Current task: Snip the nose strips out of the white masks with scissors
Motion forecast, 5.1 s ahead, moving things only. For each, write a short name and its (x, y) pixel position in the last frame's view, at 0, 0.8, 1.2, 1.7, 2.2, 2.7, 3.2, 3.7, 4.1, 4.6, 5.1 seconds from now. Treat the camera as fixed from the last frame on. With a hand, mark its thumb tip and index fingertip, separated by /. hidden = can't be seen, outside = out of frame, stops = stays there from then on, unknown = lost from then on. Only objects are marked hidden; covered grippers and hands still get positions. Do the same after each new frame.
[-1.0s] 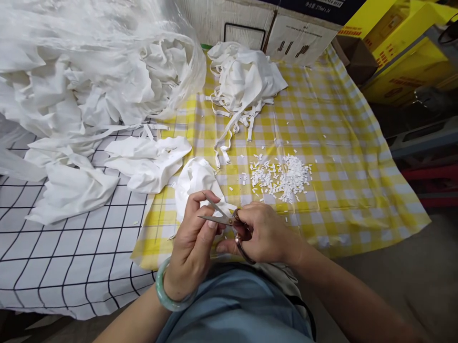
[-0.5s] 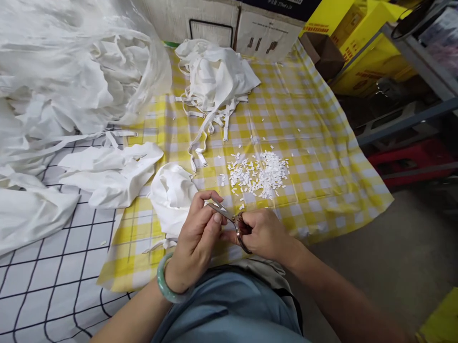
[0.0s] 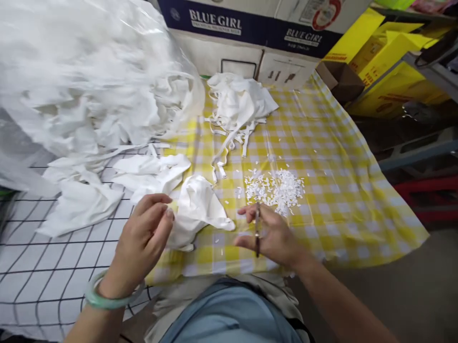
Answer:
metal scissors with reddish handles: (258, 227) (229, 149) (228, 164) (214, 165) (179, 195) (159, 194) (160, 190) (164, 203) (213, 224) (225, 234) (225, 235)
white fabric mask: (152, 174) (152, 174) (152, 174) (160, 187) (167, 194) (162, 196) (170, 205) (171, 198) (175, 199) stops
left hand: (179, 213)/(176, 223) (236, 151)/(241, 146) (170, 161)/(184, 149) (173, 244)/(178, 256) (164, 225)/(158, 232) (157, 221)/(159, 226) (118, 228)/(124, 226) (116, 233)/(141, 241) (184, 219)/(196, 234) (198, 222)/(208, 233) (201, 224)/(209, 237)
right hand: (232, 238)/(244, 217) (225, 164)/(228, 169) (209, 176)/(224, 172) (198, 173)/(214, 171) (177, 207)/(183, 198) (160, 205)/(158, 198) (130, 231)/(153, 209) (135, 233)/(164, 214) (201, 244)/(219, 232) (217, 256)/(238, 249) (215, 255)/(238, 250)

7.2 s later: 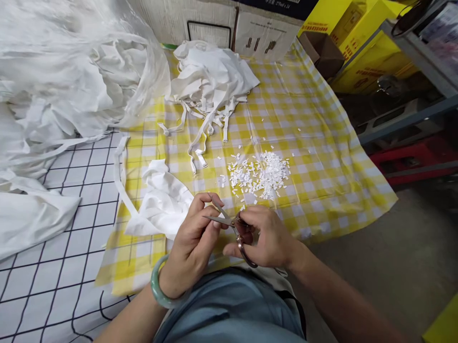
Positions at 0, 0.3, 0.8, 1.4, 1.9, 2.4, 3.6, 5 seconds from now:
metal scissors with reddish handles: (235, 225) (234, 224) (235, 222) (259, 194) (228, 224) (229, 222) (245, 192) (164, 229)
white fabric mask: (163, 202) (162, 201) (163, 200) (161, 200) (154, 204) (156, 203) (169, 213) (146, 225)
left hand: (218, 220)/(227, 231) (217, 219)/(226, 232) (219, 217)/(227, 233) (220, 208)/(226, 225) (205, 217)/(209, 238) (209, 220)/(215, 241) (118, 221)/(138, 209) (104, 237)/(125, 250)
right hand: (221, 252)/(247, 240) (221, 250)/(247, 239) (224, 243)/(252, 238) (246, 212)/(263, 204) (218, 249)/(238, 232) (218, 248)/(246, 234) (226, 204)/(234, 200) (121, 274)/(154, 239)

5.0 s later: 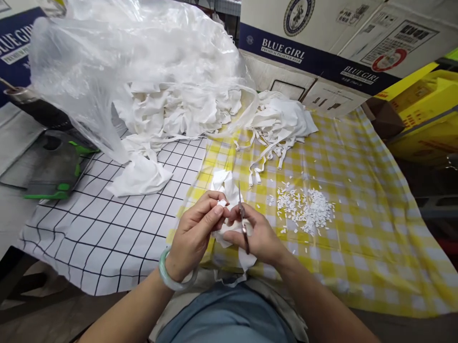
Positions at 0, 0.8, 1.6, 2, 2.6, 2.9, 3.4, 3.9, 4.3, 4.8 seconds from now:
metal scissors with reddish handles: (243, 217) (255, 232) (266, 233) (289, 241) (240, 214) (366, 29) (252, 167) (253, 191) (241, 191) (275, 285)
white fabric mask: (230, 210) (237, 200) (238, 198) (248, 205) (226, 210) (292, 99) (280, 112) (280, 112) hidden hidden
white fabric mask: (140, 176) (140, 176) (140, 176) (140, 176) (140, 176) (140, 176) (141, 172) (218, 204) (205, 204) (203, 188)
left hand: (222, 205)/(232, 218) (241, 217)/(245, 234) (258, 220)/(261, 234) (294, 221)/(290, 239) (227, 216)/(229, 191) (300, 76)/(310, 59) (158, 164)/(157, 157) (198, 215)/(201, 213) (231, 220)/(237, 227) (211, 183)/(216, 186)
right hand: (218, 234)/(229, 222) (239, 250)/(263, 246) (250, 242)/(274, 249) (276, 238)/(294, 257) (240, 226)/(241, 217) (331, 61)/(347, 50) (239, 177)/(249, 172) (240, 196)/(248, 189) (235, 198)/(241, 194) (268, 295)/(277, 281)

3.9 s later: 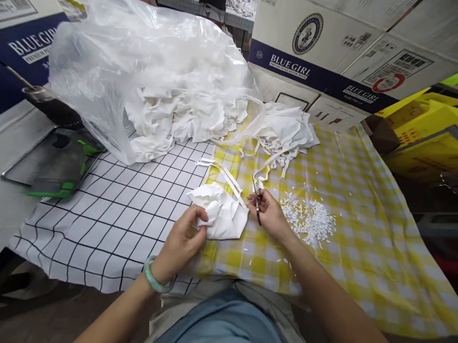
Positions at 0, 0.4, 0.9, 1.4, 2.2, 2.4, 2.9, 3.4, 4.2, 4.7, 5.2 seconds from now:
metal scissors with reddish handles: (257, 200) (246, 200) (283, 300) (313, 244) (259, 223) (253, 234) (259, 243) (260, 243) (274, 246) (307, 242) (274, 239)
white fabric mask: (220, 211) (208, 210) (209, 195) (178, 198) (202, 216) (198, 216) (204, 217) (206, 217) (217, 219) (225, 219) (218, 221)
left hand: (202, 222)/(206, 221) (236, 229)/(241, 236) (220, 191)/(224, 194) (176, 181)/(187, 175) (248, 221)/(256, 233) (242, 216)/(250, 232) (250, 228)/(252, 250) (250, 231)/(257, 248) (274, 232)/(278, 249) (268, 245)/(266, 252) (256, 234)/(261, 230)
right hand: (245, 205)/(252, 198) (240, 206)/(246, 203) (276, 310)/(285, 295) (288, 243)/(288, 240) (237, 228)/(246, 227) (236, 246)/(247, 236) (245, 260)/(268, 258) (246, 259)/(270, 260) (266, 251)/(285, 263) (286, 243)/(293, 245) (263, 242)/(269, 240)

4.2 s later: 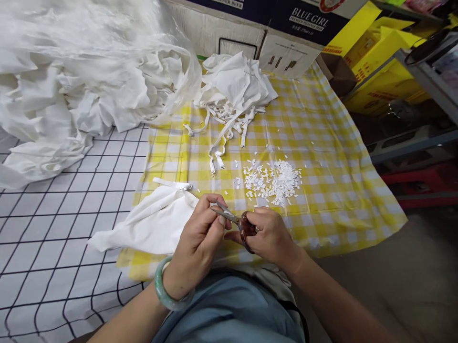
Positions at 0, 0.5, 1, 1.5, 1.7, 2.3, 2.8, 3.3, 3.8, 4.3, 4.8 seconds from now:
metal scissors with reddish handles: (239, 222) (271, 207) (237, 216) (230, 206) (229, 202) (225, 223) (225, 225) (229, 225) (255, 204) (234, 220) (235, 225)
white fabric mask: (150, 222) (160, 219) (152, 225) (138, 237) (129, 240) (127, 245) (135, 239) (139, 237) (148, 235) (143, 238) (143, 235)
left hand: (224, 214)/(231, 231) (224, 229)/(224, 235) (213, 219)/(220, 212) (204, 215)/(206, 226) (199, 216)/(211, 223) (203, 216)/(209, 233) (210, 222)/(219, 237) (215, 221)/(224, 233) (224, 208)/(229, 225) (219, 214)/(223, 231) (223, 222)/(223, 239)
right hand: (231, 231)/(251, 236) (248, 216)/(259, 214) (226, 223)/(231, 219) (216, 214)/(216, 207) (205, 219)/(213, 210) (210, 247)/(233, 235) (213, 246)/(236, 237) (217, 241)/(241, 237) (238, 214)/(256, 220) (216, 243)/(240, 232) (220, 247)/(247, 236)

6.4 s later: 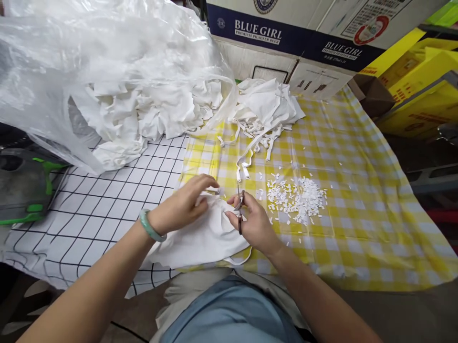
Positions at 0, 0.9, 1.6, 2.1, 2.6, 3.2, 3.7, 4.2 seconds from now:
metal scissors with reddish handles: (240, 205) (194, 197) (209, 170) (228, 183) (204, 191) (253, 229) stops
white fabric mask: (202, 233) (171, 245) (185, 219) (193, 218) (200, 242) (203, 209) (207, 207) (208, 207)
left hand: (210, 197)/(223, 191) (140, 231)/(148, 238) (166, 276)/(189, 251) (189, 213)/(201, 221) (196, 215)/(211, 230) (235, 215)/(238, 236) (237, 220)/(244, 237) (239, 223)/(251, 232)
right hand: (228, 212)/(234, 206) (173, 230)/(175, 223) (187, 187)/(187, 177) (206, 196)/(215, 188) (188, 217)/(198, 214) (241, 249)/(262, 243) (243, 248)/(263, 246) (241, 249)/(265, 247)

